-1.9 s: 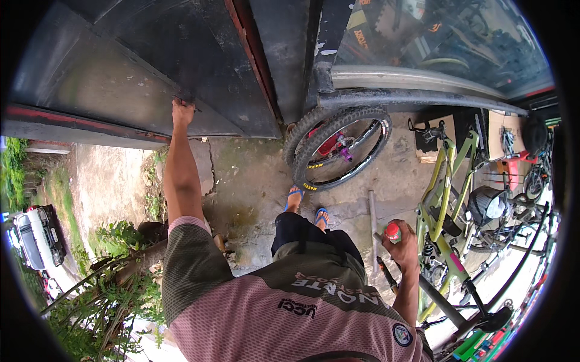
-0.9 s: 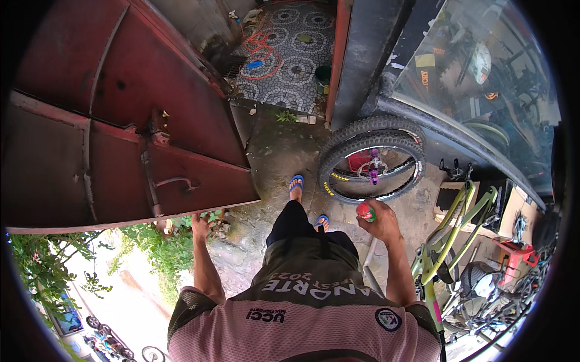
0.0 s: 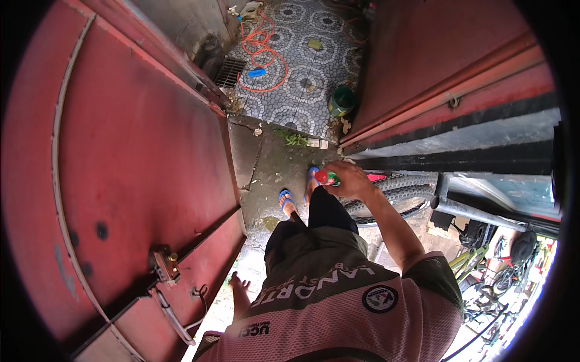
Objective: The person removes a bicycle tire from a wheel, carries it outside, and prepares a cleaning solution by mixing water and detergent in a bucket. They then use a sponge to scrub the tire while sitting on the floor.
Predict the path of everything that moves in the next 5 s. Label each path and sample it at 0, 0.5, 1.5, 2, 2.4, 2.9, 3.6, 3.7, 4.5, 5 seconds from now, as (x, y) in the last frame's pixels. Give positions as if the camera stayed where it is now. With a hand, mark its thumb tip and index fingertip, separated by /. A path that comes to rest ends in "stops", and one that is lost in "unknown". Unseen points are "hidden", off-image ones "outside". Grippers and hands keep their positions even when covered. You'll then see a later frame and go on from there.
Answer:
red metal door: (127, 199) (196, 140) stops
green dish soap bottle with red cap: (327, 178) (332, 112) (319, 94) (266, 81) (261, 89) (249, 74) (281, 67) (280, 70) stops
green paint bucket: (342, 100) (342, 100) (321, 83) (250, 73) (239, 92) (245, 97) stops
green detergent sachet: hidden hidden hidden hidden (243, 94) hidden hidden hidden (238, 102) (318, 169)
left hand: (232, 265)/(228, 265) (231, 189)/(228, 188) (250, 112)/(247, 114) (250, 76)/(245, 76) (264, 105)/(263, 110) (235, 98)/(232, 101) (247, 102)/(243, 107) (246, 99)/(241, 105) (242, 108)/(227, 109) (320, 165)/(325, 166)
right hand: (329, 188)/(325, 169) (328, 117)/(335, 110) (314, 93)/(315, 90) (269, 75)/(266, 76) (256, 85)/(255, 89) (254, 73)/(248, 76) (281, 66)/(278, 65) (280, 64)/(277, 63) (235, 93)/(234, 96) (250, 109)/(243, 113)

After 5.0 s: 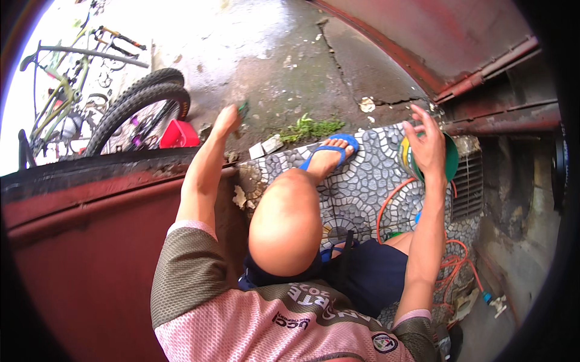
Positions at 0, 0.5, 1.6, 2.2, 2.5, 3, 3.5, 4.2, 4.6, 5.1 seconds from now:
green paint bucket: (430, 157) (430, 157) (432, 158) (494, 194) (494, 187) (455, 162) (453, 175) stops
green detergent sachet: (242, 110) (255, 159) hidden hidden hidden hidden hidden hidden hidden hidden
orange hose: (450, 264) (450, 264) (450, 264) (450, 264) (450, 264) (450, 264) (450, 264) (447, 267) (451, 276) (460, 275)
left hand: (241, 116)/(236, 120) (250, 163)/(242, 158) (247, 176)/(239, 169) (255, 173)/(246, 164) (257, 164)/(249, 153) (367, 118)/(370, 106) (402, 189)/(408, 174) (403, 207)/(400, 201) (430, 231)/(433, 224) (471, 181)/(464, 177)
right hand: (406, 125)/(414, 106) (464, 181)/(467, 174) (406, 175)/(415, 166) (497, 213)/(497, 198) (512, 225)/(508, 212) (434, 178)/(444, 171) (505, 297)/(508, 304) (496, 312)/(503, 308) (485, 214)/(482, 215) (480, 181)/(479, 174)

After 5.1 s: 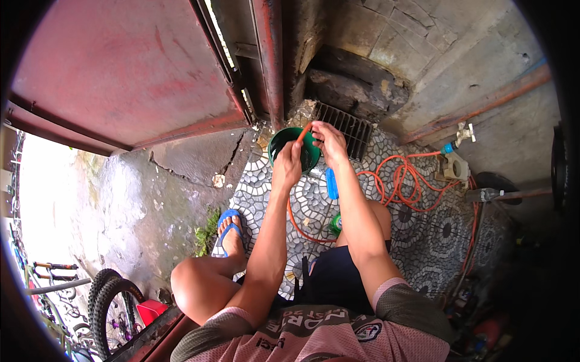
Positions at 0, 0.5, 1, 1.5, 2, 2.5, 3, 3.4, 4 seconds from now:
orange hose: (391, 181) (347, 188) (355, 190) (370, 188) (338, 161) (379, 159) (403, 166) (415, 167) (403, 176)
pale debris flake: (218, 180) (218, 180) (218, 180) (218, 180) (219, 182) (273, 157) (348, 126) stops
left hand: (300, 141)/(299, 144) (287, 170)/(291, 177) (290, 173)/(295, 177) (299, 170)/(301, 173) (218, 183)/(209, 178) (233, 143)/(227, 146) (305, 111)/(308, 113) (311, 132)/(311, 147) (306, 158)/(294, 160)
right hand: (318, 125)/(315, 122) (289, 118)/(286, 134) (314, 121)/(300, 136) (308, 158)/(313, 146) (304, 183)/(304, 166) (323, 166)/(324, 151) (321, 156)/(319, 144) (308, 171)/(304, 161) (339, 152)/(340, 147)

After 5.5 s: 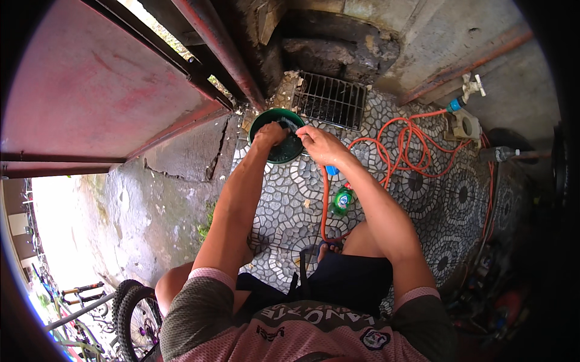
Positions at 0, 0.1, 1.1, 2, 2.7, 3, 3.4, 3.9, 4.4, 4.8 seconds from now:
green paint bucket: (276, 136) (273, 138) (272, 150) (263, 155) (280, 133) (278, 130) (280, 131) (350, 91) (349, 67) (303, 129)
orange hose: (399, 149) (397, 146) (402, 149) (388, 151) (393, 152) (391, 153) (396, 153) (366, 159) (366, 162) (401, 150)
left hand: (284, 133)/(276, 132) (280, 149)/(274, 146) (267, 162)/(266, 156) (241, 145)/(241, 131) (255, 145)/(252, 117) (253, 142)/(249, 115) (259, 140)/(260, 130) (329, 106)/(345, 112) (318, 88)/(335, 93) (280, 128)/(277, 128)
right hand: (305, 136)/(301, 135) (300, 139)/(296, 136) (293, 164)/(293, 145) (286, 150)/(283, 150) (290, 148)/(288, 143) (294, 149)/(294, 144) (312, 121)/(309, 115) (410, 77)/(405, 61) (394, 84)/(389, 67) (313, 134)/(310, 129)

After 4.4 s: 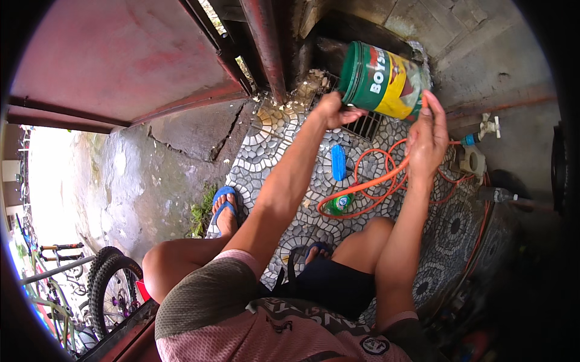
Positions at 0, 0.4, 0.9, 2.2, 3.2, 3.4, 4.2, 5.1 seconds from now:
green dish soap bottle with red cap: (341, 202) (341, 202) (341, 202) (329, 178) (346, 157) (353, 142) (328, 131) (340, 142)
green paint bucket: (382, 81) (322, 130) (315, 139) stops
orange hose: (382, 176) (414, 173) (407, 172) (400, 173) (385, 183) (386, 178) (382, 180) (383, 183)
left hand: (346, 94)/(361, 102) (300, 124)/(296, 124) (334, 143)/(324, 135) (312, 134)/(317, 146) (314, 135)/(318, 137) (305, 146)/(309, 133) (297, 147)/(300, 140) (297, 152)/(298, 143)
right hand: (425, 109)/(424, 93) (334, 138)/(332, 132) (322, 127)/(320, 121) (327, 154)/(318, 156) (348, 162)/(351, 142) (361, 152)/(368, 129) (351, 132)/(347, 113) (361, 129)/(364, 128)

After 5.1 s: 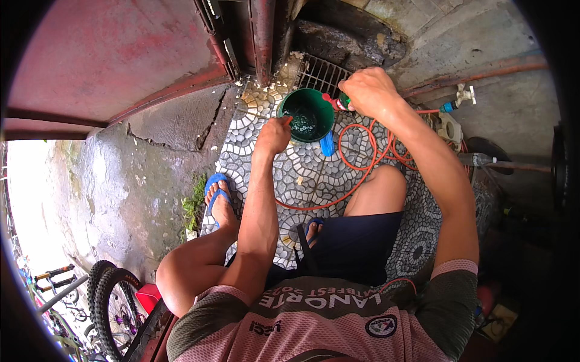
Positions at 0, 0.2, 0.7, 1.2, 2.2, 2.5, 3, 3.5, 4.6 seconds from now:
green dish soap bottle with red cap: (349, 100) (355, 100) (446, 191) (418, 264) (337, 302) (356, 295) (356, 295) hidden hidden
orange hose: (373, 148) (372, 145) (387, 141) (377, 140) (371, 143) (378, 139) (402, 139) (415, 134) (412, 134)
yellow-green sponge: hidden hidden (381, 241) (381, 241) (381, 241) (380, 235) (410, 159) (371, 90) (360, 91)
left hand: (288, 126)/(287, 118) (287, 123)/(289, 117) (278, 118)/(277, 114) (266, 103)/(266, 101) (265, 99)/(266, 97) (269, 105)/(269, 101) (295, 102)/(296, 94) (351, 117)/(353, 108) (346, 104)/(345, 96)
right hand: (352, 96)/(354, 96) (359, 109)/(357, 92) (415, 193)/(425, 184) (400, 262)/(404, 266) (330, 301)/(333, 307) (363, 243)/(379, 241) (412, 149)/(405, 152) (383, 78)/(369, 81) (365, 80)/(355, 74)

